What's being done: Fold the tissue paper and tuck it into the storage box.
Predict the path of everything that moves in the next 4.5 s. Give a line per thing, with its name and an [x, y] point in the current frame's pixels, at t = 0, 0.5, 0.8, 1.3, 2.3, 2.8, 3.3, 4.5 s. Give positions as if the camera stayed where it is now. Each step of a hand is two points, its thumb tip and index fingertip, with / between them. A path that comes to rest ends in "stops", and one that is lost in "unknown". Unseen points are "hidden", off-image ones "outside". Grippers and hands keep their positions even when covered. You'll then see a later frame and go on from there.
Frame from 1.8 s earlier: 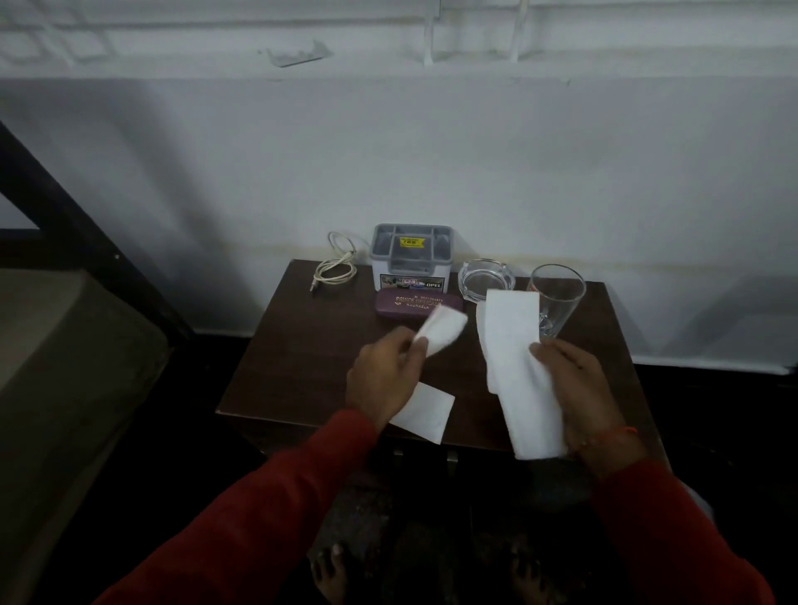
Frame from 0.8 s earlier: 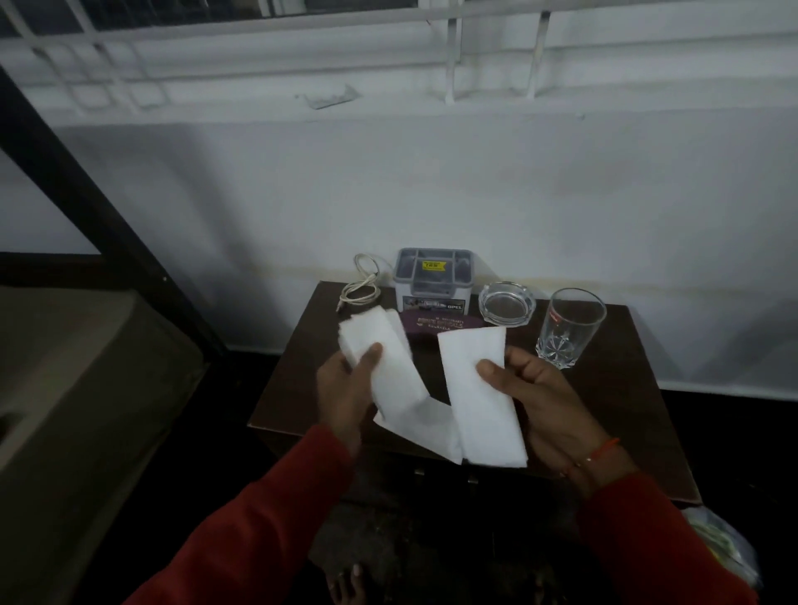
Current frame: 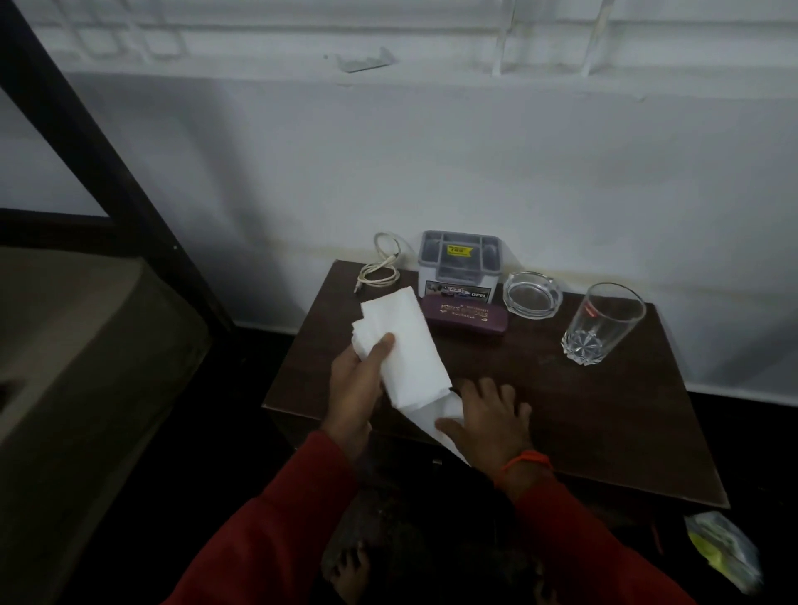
white folded tissue: [439, 420] [477, 359] [451, 363] [463, 359] [529, 246] [510, 251] [493, 249] [494, 241]
white folded tissue: [407, 347] [398, 361] hidden hidden [424, 349] [425, 353] [431, 366] [445, 351]
white folded tissue: [360, 337] [361, 345] [408, 354] [422, 350] hidden hidden hidden hidden
left hand: [393, 337]/[390, 332] [388, 341]/[383, 341] [429, 343]/[435, 353] [435, 342]/[450, 375] [394, 319]/[413, 335] [396, 319]/[415, 330] [410, 328]/[424, 343] [420, 341]/[430, 337]
right hand: [437, 418]/[454, 389] [475, 343]/[490, 321] [450, 355]/[456, 333] [467, 345]/[472, 324] [545, 234]/[539, 227] [512, 252]/[517, 233] [489, 245]/[497, 246] [507, 228]/[506, 211]

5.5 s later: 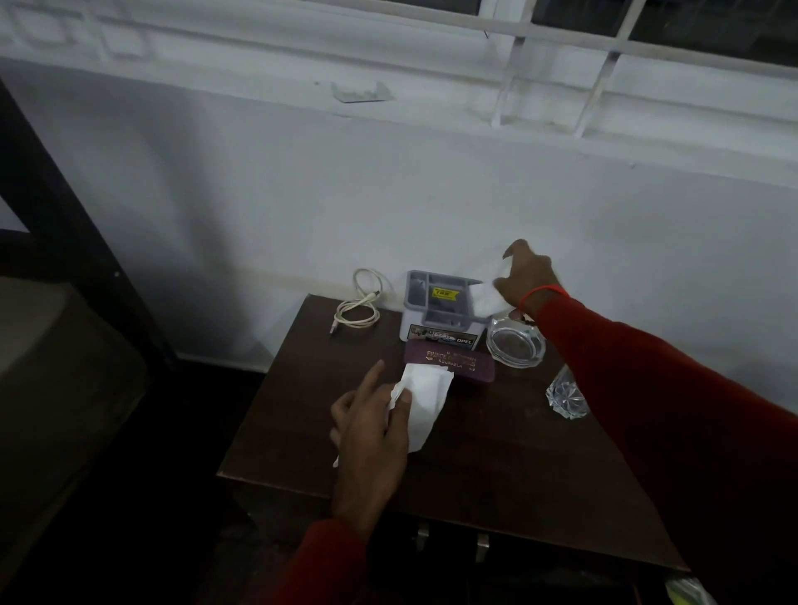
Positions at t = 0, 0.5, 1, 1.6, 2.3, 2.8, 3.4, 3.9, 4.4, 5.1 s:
white folded tissue: [424, 402] [427, 405] [428, 405] [418, 389] [472, 341] [451, 257] [454, 281] [457, 298] [444, 271] [449, 274]
white folded tissue: hidden hidden hidden hidden [427, 401] [422, 411] [421, 409] [423, 414] [427, 417] [420, 405]
left hand: [406, 386]/[414, 398] [408, 391]/[414, 378] [406, 391]/[409, 371] [399, 376]/[407, 370] [381, 371]/[395, 379] [392, 379]/[404, 383] [398, 380]/[410, 384] [400, 382]/[410, 383] [405, 383]/[414, 384] [394, 379]/[406, 381]
right hand: [496, 282]/[508, 258] [499, 289]/[482, 271] [502, 277]/[497, 272] [434, 312]/[442, 287] [488, 318]/[471, 315] [459, 248]/[450, 237] unknown

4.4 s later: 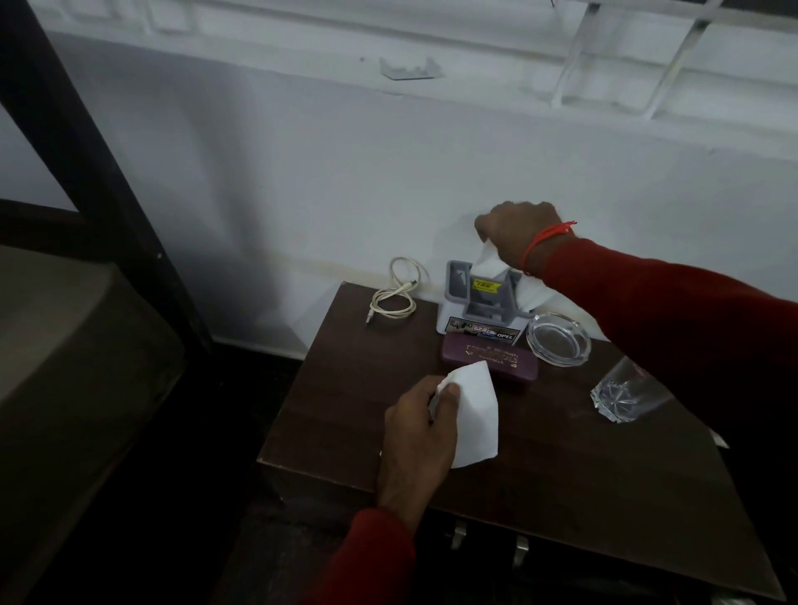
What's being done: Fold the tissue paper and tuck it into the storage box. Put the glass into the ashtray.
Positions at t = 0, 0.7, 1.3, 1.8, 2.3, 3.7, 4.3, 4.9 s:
white folded tissue: [471, 414] [466, 402] [481, 354] [484, 256] [463, 265] [475, 272] stops
clear drinking glass: [628, 390] [628, 390] [628, 390] hidden hidden [647, 386] [624, 311] [579, 323]
left hand: [451, 379]/[460, 379] [440, 374]/[452, 376] [434, 366]/[446, 363] [440, 400]/[451, 373] [427, 433]/[461, 408] [448, 427]/[482, 411] [457, 449]/[501, 415] [451, 447]/[495, 410]
right hand: [510, 228]/[490, 228] [463, 285]/[462, 263] [506, 353]/[501, 336] [507, 246]/[504, 245] [474, 264]/[477, 256] [610, 381]/[629, 340] [586, 307]/[604, 267] [554, 318]/[572, 277]

